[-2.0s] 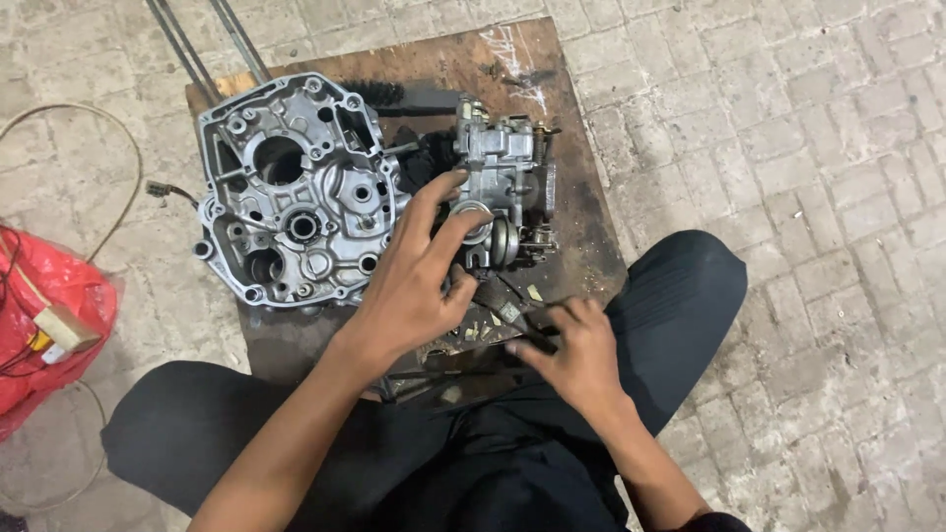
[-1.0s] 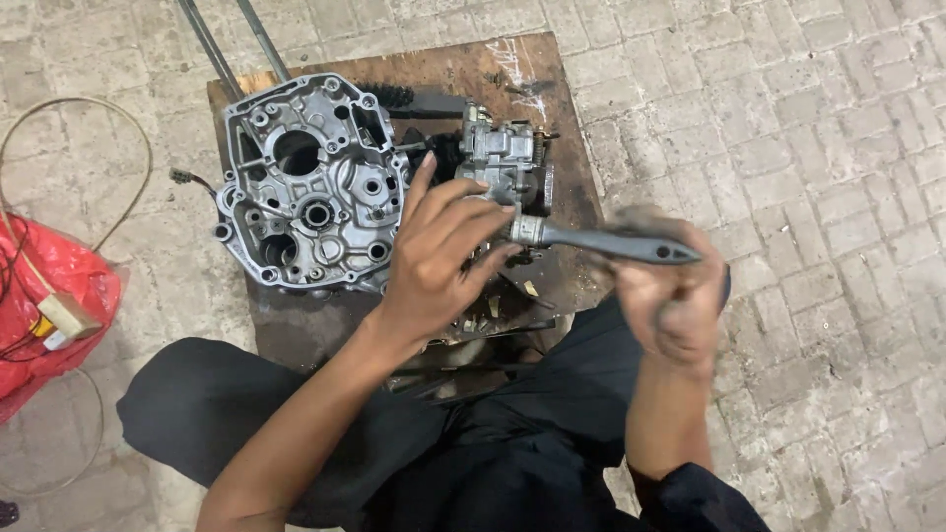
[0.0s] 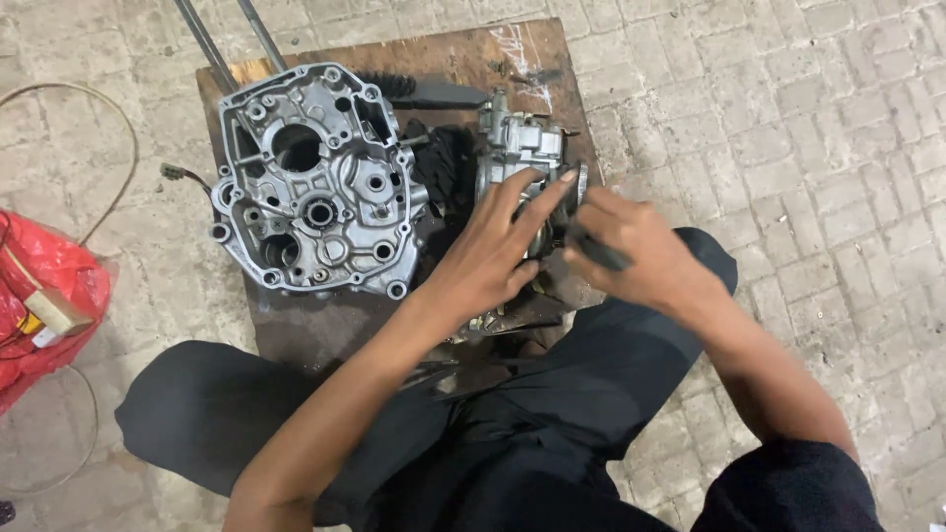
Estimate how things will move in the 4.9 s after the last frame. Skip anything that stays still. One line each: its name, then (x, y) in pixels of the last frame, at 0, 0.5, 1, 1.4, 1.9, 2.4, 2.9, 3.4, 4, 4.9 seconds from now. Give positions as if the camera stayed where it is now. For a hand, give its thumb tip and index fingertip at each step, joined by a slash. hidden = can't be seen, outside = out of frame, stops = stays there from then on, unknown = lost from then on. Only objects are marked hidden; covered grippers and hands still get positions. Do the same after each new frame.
paintbrush with dark gray handle: (588, 245) (609, 222) (620, 214) (578, 221) (537, 229) (542, 205) (541, 188) (520, 193) (523, 179) (531, 174)
silver metal carburetor: (525, 183) (531, 183) (532, 184) (515, 184) (512, 188) (512, 179) (507, 178) (503, 177) (505, 180) (500, 185)
left hand: (536, 255)/(571, 176) (550, 263)/(584, 174) (548, 261)/(579, 174) (525, 257)/(533, 169) (529, 264)/(511, 165) (521, 265)/(505, 206) (521, 259)/(501, 212) (521, 248)/(502, 215) (520, 246)/(504, 210) (506, 256)/(493, 219)
right hand: (562, 252)/(588, 240) (568, 204)/(603, 224) (593, 185)/(614, 213) (552, 214)/(582, 229) (532, 241)/(535, 225) (521, 226)/(534, 218) (523, 195)/(533, 195) (504, 203)/(517, 202) (508, 190)/(534, 206) (509, 162)/(526, 191)

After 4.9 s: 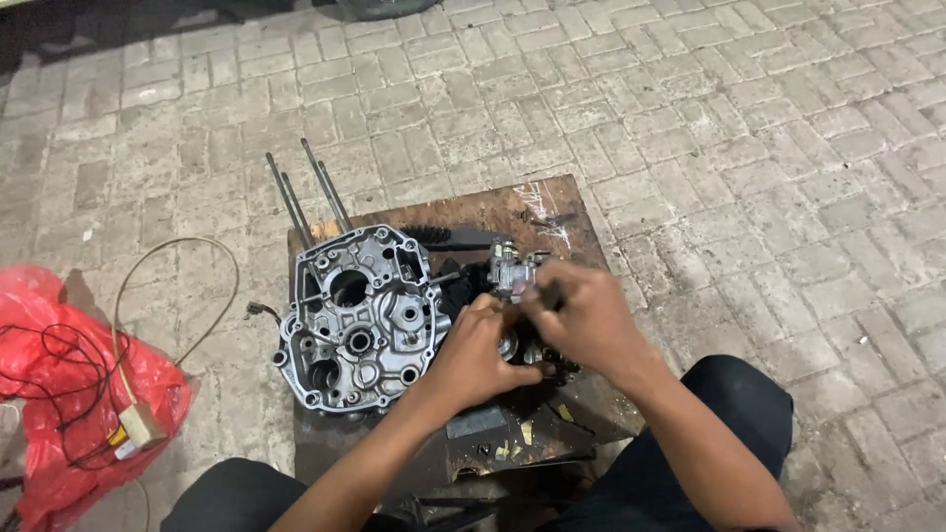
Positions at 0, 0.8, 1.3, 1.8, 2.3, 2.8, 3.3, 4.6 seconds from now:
paintbrush with dark gray handle: (544, 297) (552, 305) (563, 294) (572, 294) stops
left hand: (530, 371)/(517, 336) (533, 372)/(522, 322) (541, 370)/(525, 304) (531, 372)/(516, 297) (535, 374)/(519, 299) (534, 374)/(519, 299) (527, 374)/(513, 302) (527, 373)/(513, 305)
right hand: (523, 288)/(541, 312) (524, 303)/(546, 328) (532, 295)/(547, 314) (536, 296)/(552, 318) stops

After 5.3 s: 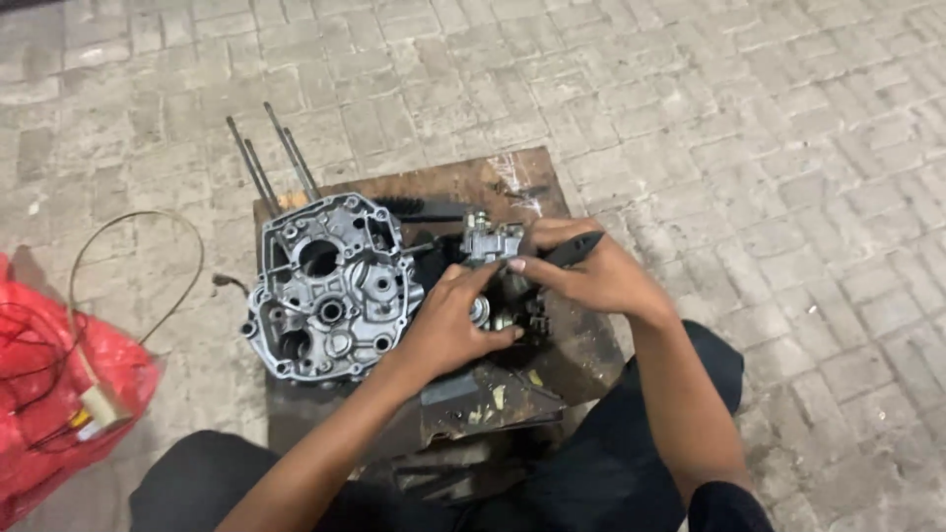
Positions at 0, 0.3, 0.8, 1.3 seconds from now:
right hand: (513, 259)/(547, 285) (519, 258)/(542, 281) (526, 261)/(547, 286) (517, 279)/(539, 286)

